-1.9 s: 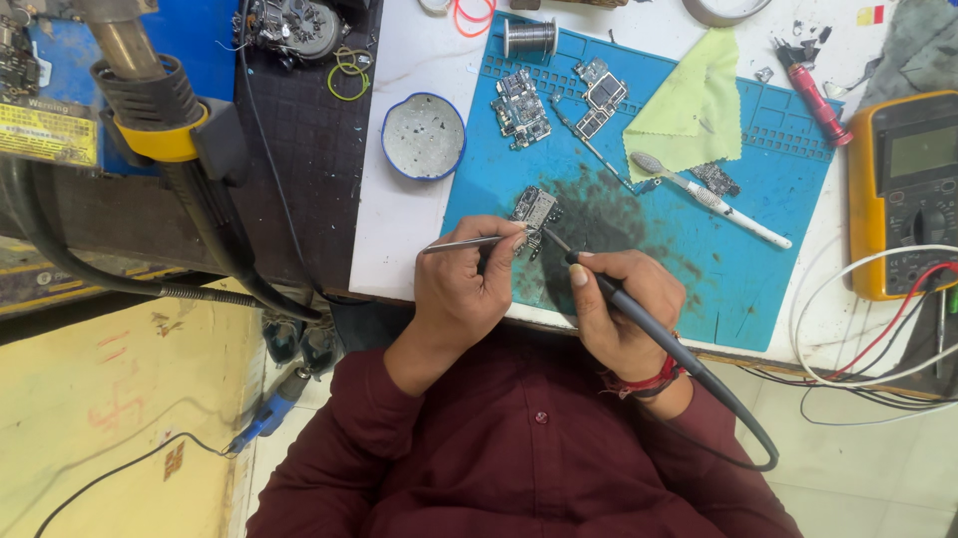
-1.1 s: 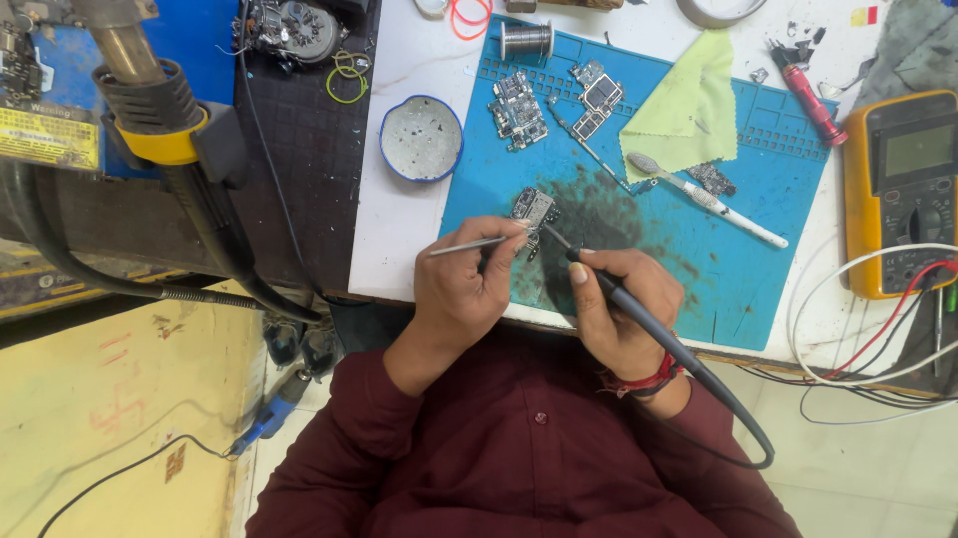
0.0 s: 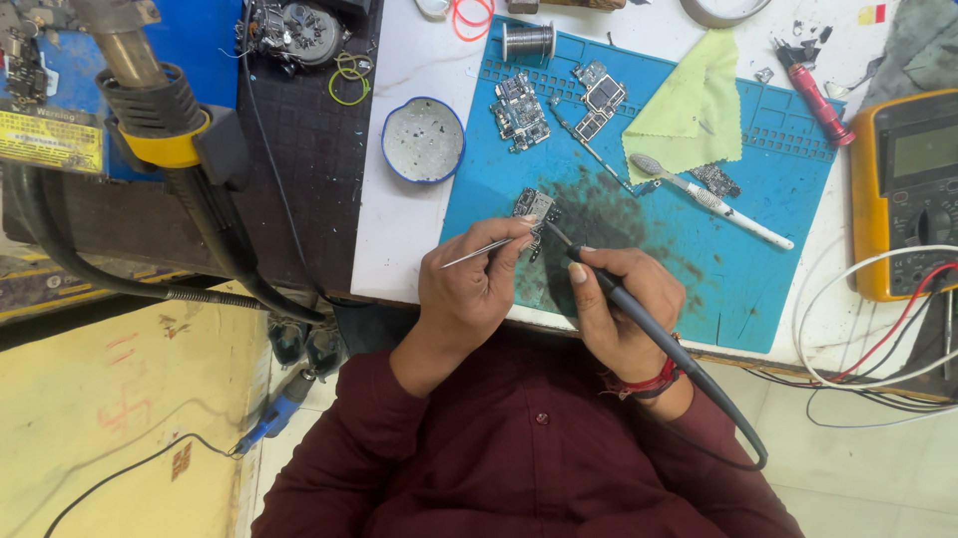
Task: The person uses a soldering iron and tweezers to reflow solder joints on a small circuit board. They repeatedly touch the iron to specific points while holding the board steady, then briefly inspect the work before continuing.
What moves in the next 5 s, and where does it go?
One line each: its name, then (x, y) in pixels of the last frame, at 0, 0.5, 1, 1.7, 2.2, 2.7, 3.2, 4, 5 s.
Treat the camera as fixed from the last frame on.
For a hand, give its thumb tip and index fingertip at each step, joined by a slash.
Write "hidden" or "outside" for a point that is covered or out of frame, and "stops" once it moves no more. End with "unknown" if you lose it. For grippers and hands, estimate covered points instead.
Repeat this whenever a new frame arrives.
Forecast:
metal tweezers: (488, 248) (485, 247) (485, 246) (485, 246) (483, 247) (482, 241) (484, 229) (482, 230) (476, 228)
left hand: (527, 237)/(521, 225) (525, 236)/(519, 227) (524, 237)/(517, 226) (525, 237)/(518, 227) (525, 237)/(518, 227) (521, 232)/(517, 221) (524, 221)/(525, 212) (522, 222)/(519, 210) (516, 220)/(515, 213)

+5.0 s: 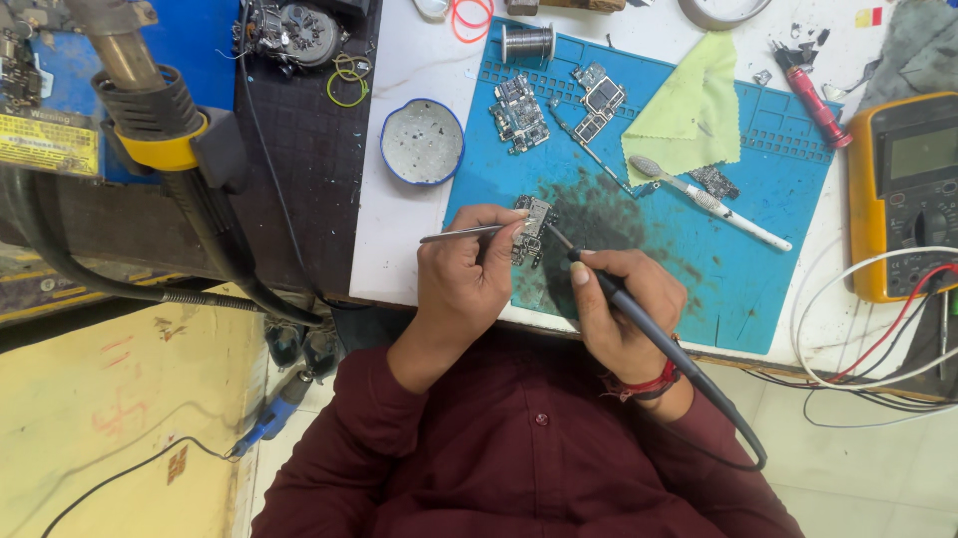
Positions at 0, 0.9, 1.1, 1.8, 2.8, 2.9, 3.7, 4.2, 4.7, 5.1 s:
black corded soldering iron: (623, 300) (623, 300) (622, 301) (580, 273) (619, 292) (620, 300) stops
metal tweezers: (474, 230) (474, 230) (476, 230) (434, 220) (474, 234) stops
small circuit board with silver shield: (531, 226) (531, 226) (531, 226) (524, 225) (542, 242) stops
left hand: (515, 222)/(514, 214) (514, 221)/(514, 214) (515, 220)/(514, 213) (484, 214)/(476, 200) (521, 227)/(517, 219) stops
right hand: (578, 262)/(589, 258) (577, 263)/(587, 258) (578, 262)/(589, 258) (532, 256)/(571, 209) (585, 256)/(602, 246) (582, 262)/(596, 255) (574, 265)/(587, 256) stops

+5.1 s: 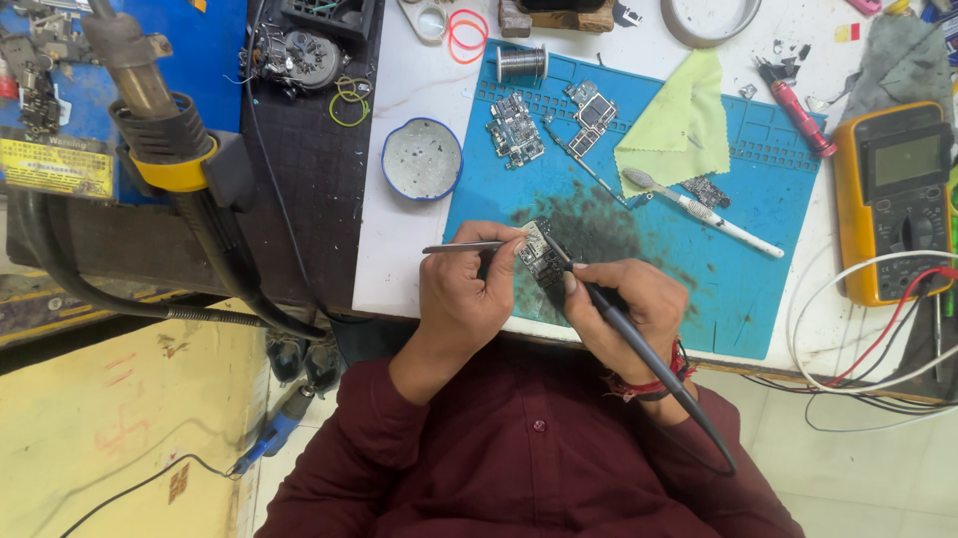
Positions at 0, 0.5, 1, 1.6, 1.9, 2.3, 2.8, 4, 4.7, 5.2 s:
black corded soldering iron: (612, 314) (610, 312) (611, 311) (612, 311) (611, 312) (614, 312) (587, 299) (632, 284) (637, 312) (636, 311)
small circuit board with silver shield: (540, 256) (539, 255) (540, 255) (540, 254) (539, 254) (541, 254) (538, 250) (550, 237) stops
right hand: (572, 280)/(582, 272) (572, 277)/(580, 270) (572, 274)/(586, 269) (575, 273)/(586, 267) (572, 276)/(584, 269) (576, 277)/(587, 269) (549, 282)/(567, 245) (601, 261)/(638, 229) (596, 272)/(594, 276) (592, 271)/(591, 275)

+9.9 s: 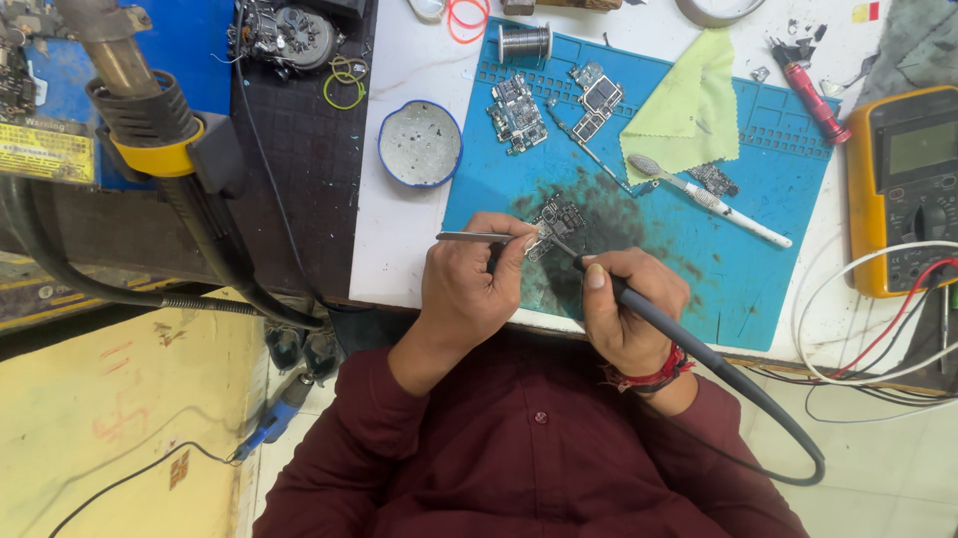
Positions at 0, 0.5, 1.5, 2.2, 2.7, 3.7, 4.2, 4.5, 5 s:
black corded soldering iron: (636, 302) (636, 301) (637, 301) (635, 302) (635, 303) (634, 303) (577, 268) (588, 274) (583, 274)
metal tweezers: (486, 238) (487, 237) (485, 236) (485, 236) (485, 235) (486, 236) (464, 229) stops
left hand: (529, 234)/(523, 233) (529, 233)/(523, 231) (529, 234)/(523, 232) (529, 233)/(523, 231) (528, 232)/(522, 231) (529, 232)/(523, 230) (509, 223)/(502, 219) stops
right hand: (593, 262)/(596, 266) (593, 262)/(596, 266) (594, 261)/(593, 265) (592, 263)/(593, 265) (591, 264)/(593, 267) (591, 267)/(593, 269) (569, 267)/(556, 225) (551, 249)/(580, 216) (564, 267)/(574, 222)

